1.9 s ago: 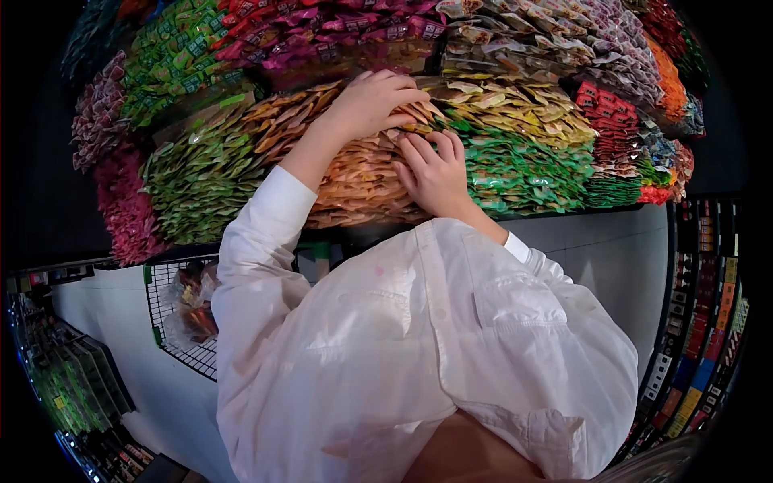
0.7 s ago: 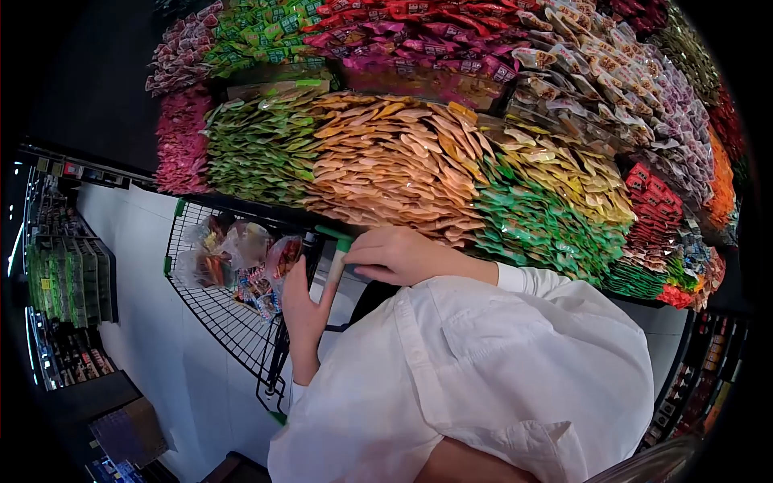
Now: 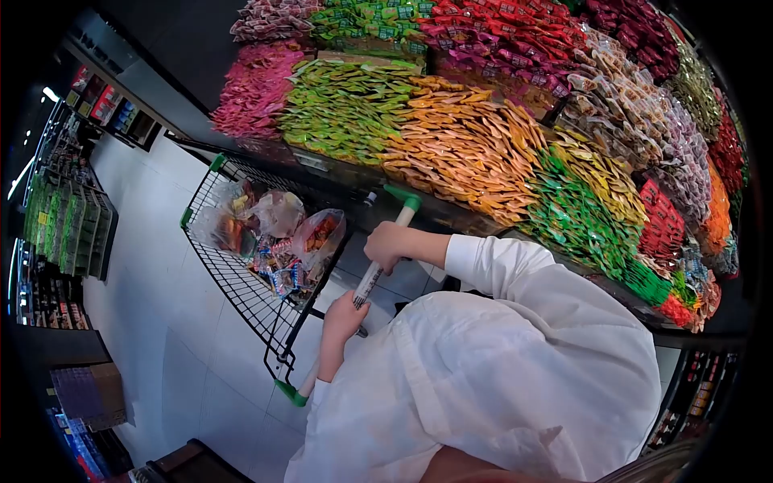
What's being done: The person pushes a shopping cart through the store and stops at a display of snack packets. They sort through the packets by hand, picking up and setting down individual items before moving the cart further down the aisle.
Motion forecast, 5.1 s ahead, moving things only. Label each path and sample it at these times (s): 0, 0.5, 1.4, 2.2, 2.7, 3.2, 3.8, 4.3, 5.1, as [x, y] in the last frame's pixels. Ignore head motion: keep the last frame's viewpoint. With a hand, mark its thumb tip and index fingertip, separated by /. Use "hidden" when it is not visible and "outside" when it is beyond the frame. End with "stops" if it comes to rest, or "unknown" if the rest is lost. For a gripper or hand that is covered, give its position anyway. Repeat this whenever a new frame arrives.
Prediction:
wire shopping cart with green trim: [273, 260] [269, 260] [273, 245] [235, 155] stops
left hand: [368, 305]/[359, 303] [366, 302]/[355, 299] [351, 280]/[347, 289] [420, 120]/[426, 106] [423, 124]/[427, 114] [425, 120]/[428, 115] [445, 118]/[452, 112] [450, 110]/[465, 103] [448, 103]/[468, 95]
right hand: [390, 271]/[390, 260] [400, 277]/[401, 267] [377, 267]/[355, 251] [488, 97]/[485, 88] [479, 99]/[477, 90] [475, 98]/[476, 92] [476, 100]/[475, 90] [481, 102]/[483, 96] [463, 125]/[459, 108]

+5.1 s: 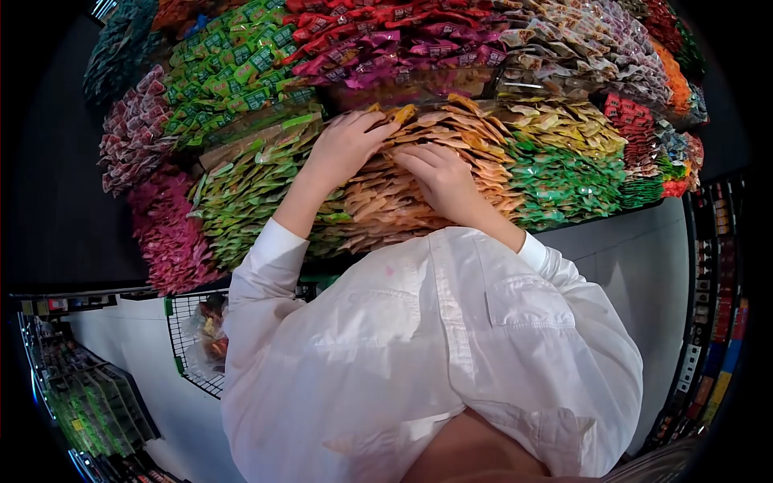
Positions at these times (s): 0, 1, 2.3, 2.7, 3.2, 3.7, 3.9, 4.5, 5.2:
orange snack packet: hidden hidden [468, 101] [473, 101] [458, 95] [511, 193] [517, 203] [504, 185] [488, 173]
left hand: [377, 145]/[396, 124] [385, 138]/[397, 117] [391, 153]/[406, 127] [416, 171]/[411, 128] [411, 165]/[415, 129] [487, 175]/[516, 141] [490, 176]/[513, 145] [493, 168]/[505, 142] [488, 154]/[495, 129]
right hand: [414, 174]/[400, 157] [407, 167]/[396, 146] [405, 182]/[412, 163] [481, 101]/[483, 84] [484, 111]/[473, 95] [543, 211]/[539, 197] [545, 222]/[538, 207] [531, 208]/[527, 191] [488, 201]/[499, 175]

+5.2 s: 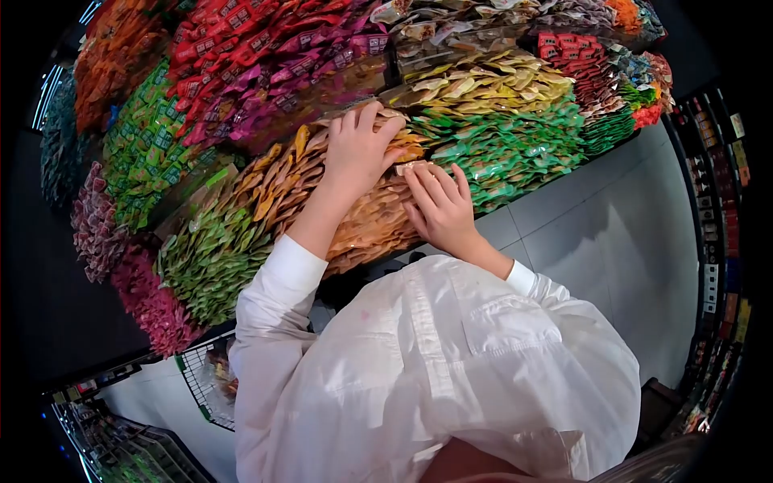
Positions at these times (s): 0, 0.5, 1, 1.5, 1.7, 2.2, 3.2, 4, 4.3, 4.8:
orange snack packet: hidden hidden hidden hidden hidden hidden [397, 157] [383, 174] [385, 173] hidden
left hand: [401, 150]/[399, 121] [399, 159]/[397, 126] [344, 178]/[330, 139] [335, 185]/[307, 151] [360, 168]/[351, 133] [385, 132]/[387, 113] [379, 211]/[369, 186] [365, 203]/[357, 172] [365, 210]/[360, 168] [373, 210]/[363, 176]
right hand: [412, 202]/[412, 172] [407, 200]/[406, 173] [441, 110]/[427, 92] [403, 102]/[394, 85] [433, 143]/[429, 136] [428, 141]/[428, 138] [432, 145]/[412, 123] [408, 177]/[385, 169] [403, 185]/[390, 171] [400, 195]/[391, 172]

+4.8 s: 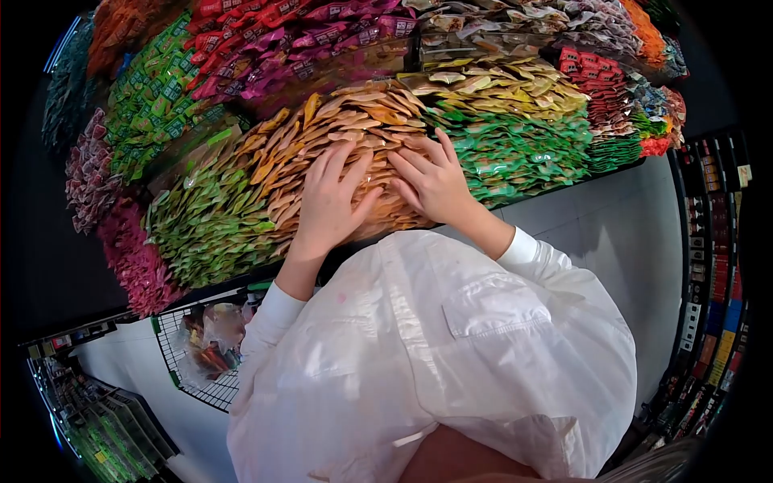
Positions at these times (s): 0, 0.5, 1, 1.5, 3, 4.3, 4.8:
yellow-edged clear snack packet: hidden hidden hidden hidden hidden [412, 120] [293, 182]
left hand: [374, 188]/[370, 153] [411, 111]/[407, 88] [408, 110]/[395, 94] [406, 110]/[389, 103] [363, 122]/[341, 83] [270, 223]/[268, 211] [282, 191]/[275, 178]
right hand: [403, 178]/[398, 153] [470, 138]/[462, 118] [435, 156]/[434, 137] [390, 80]/[411, 87] [353, 99]/[350, 89] [426, 117]/[415, 102] [323, 189]/[304, 183]

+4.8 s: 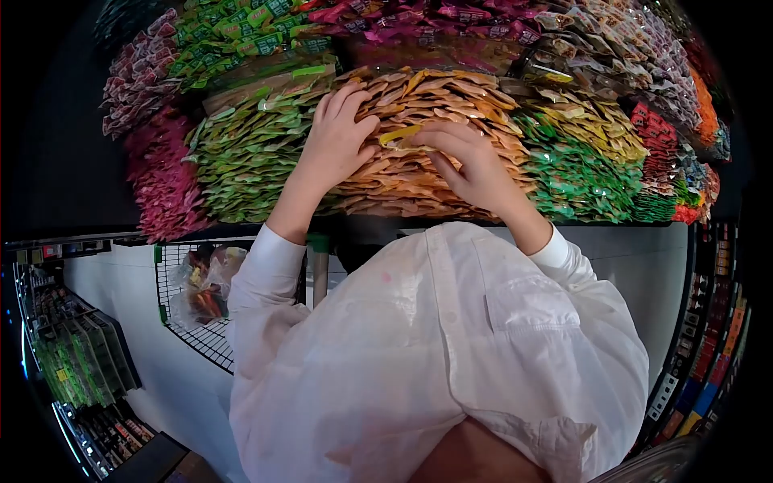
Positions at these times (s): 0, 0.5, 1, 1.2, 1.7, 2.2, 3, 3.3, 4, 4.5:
yellow-edged clear snack packet: [406, 136] [382, 148] [466, 121] [487, 126] [490, 195] [538, 200] [631, 138] [646, 129] [583, 91] [646, 95]
left hand: [370, 143]/[370, 129] [366, 129]/[364, 123] [428, 145]/[428, 103] [461, 133]/[468, 121] [465, 197]/[458, 183] [512, 171]/[517, 155] [516, 130]/[511, 113] [523, 125]/[522, 119] [579, 58]/[573, 60] [647, 97]/[648, 83]
right hand: [433, 153]/[419, 140] [403, 164]/[388, 149] [496, 131]/[489, 107] [513, 144]/[505, 137] [517, 194]/[510, 187] [551, 208]/[545, 192] [644, 144]/[636, 130] [658, 136]/[649, 121] [598, 97]/[585, 100] [638, 106]/[631, 75]

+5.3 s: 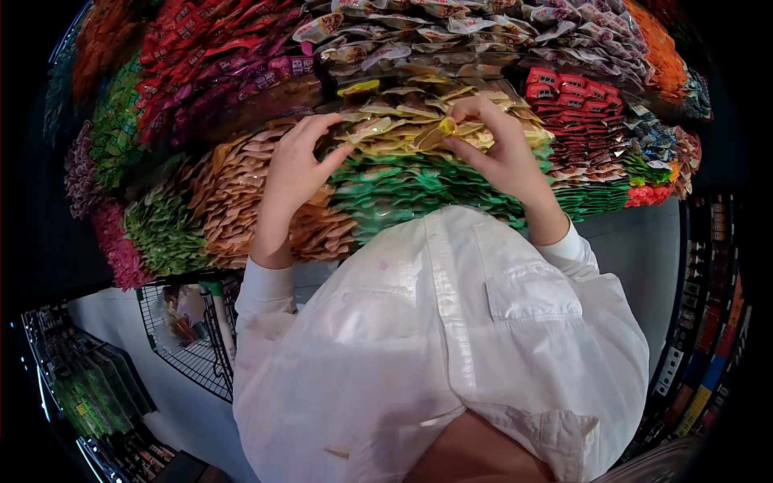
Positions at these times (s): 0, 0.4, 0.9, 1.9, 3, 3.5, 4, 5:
yellow-edged clear snack packet: [437, 133] [380, 132] hidden hidden hidden hidden hidden hidden
golden-edged snack packet: hidden hidden hidden hidden hidden [299, 132] [295, 123] [343, 95]
left hand: [348, 146]/[337, 118] [340, 126]/[338, 113] [328, 163]/[325, 137] [355, 168]/[332, 173] [348, 170]/[329, 161] [311, 165]/[316, 153] [264, 116]/[265, 109] [222, 149]/[217, 129]
right hand: [451, 143]/[454, 120] [403, 139]/[393, 126] [381, 142]/[381, 129] [410, 153]/[406, 139] [516, 97]/[509, 78] [527, 107]/[520, 91] [522, 100]/[516, 85] [357, 91]/[360, 75]

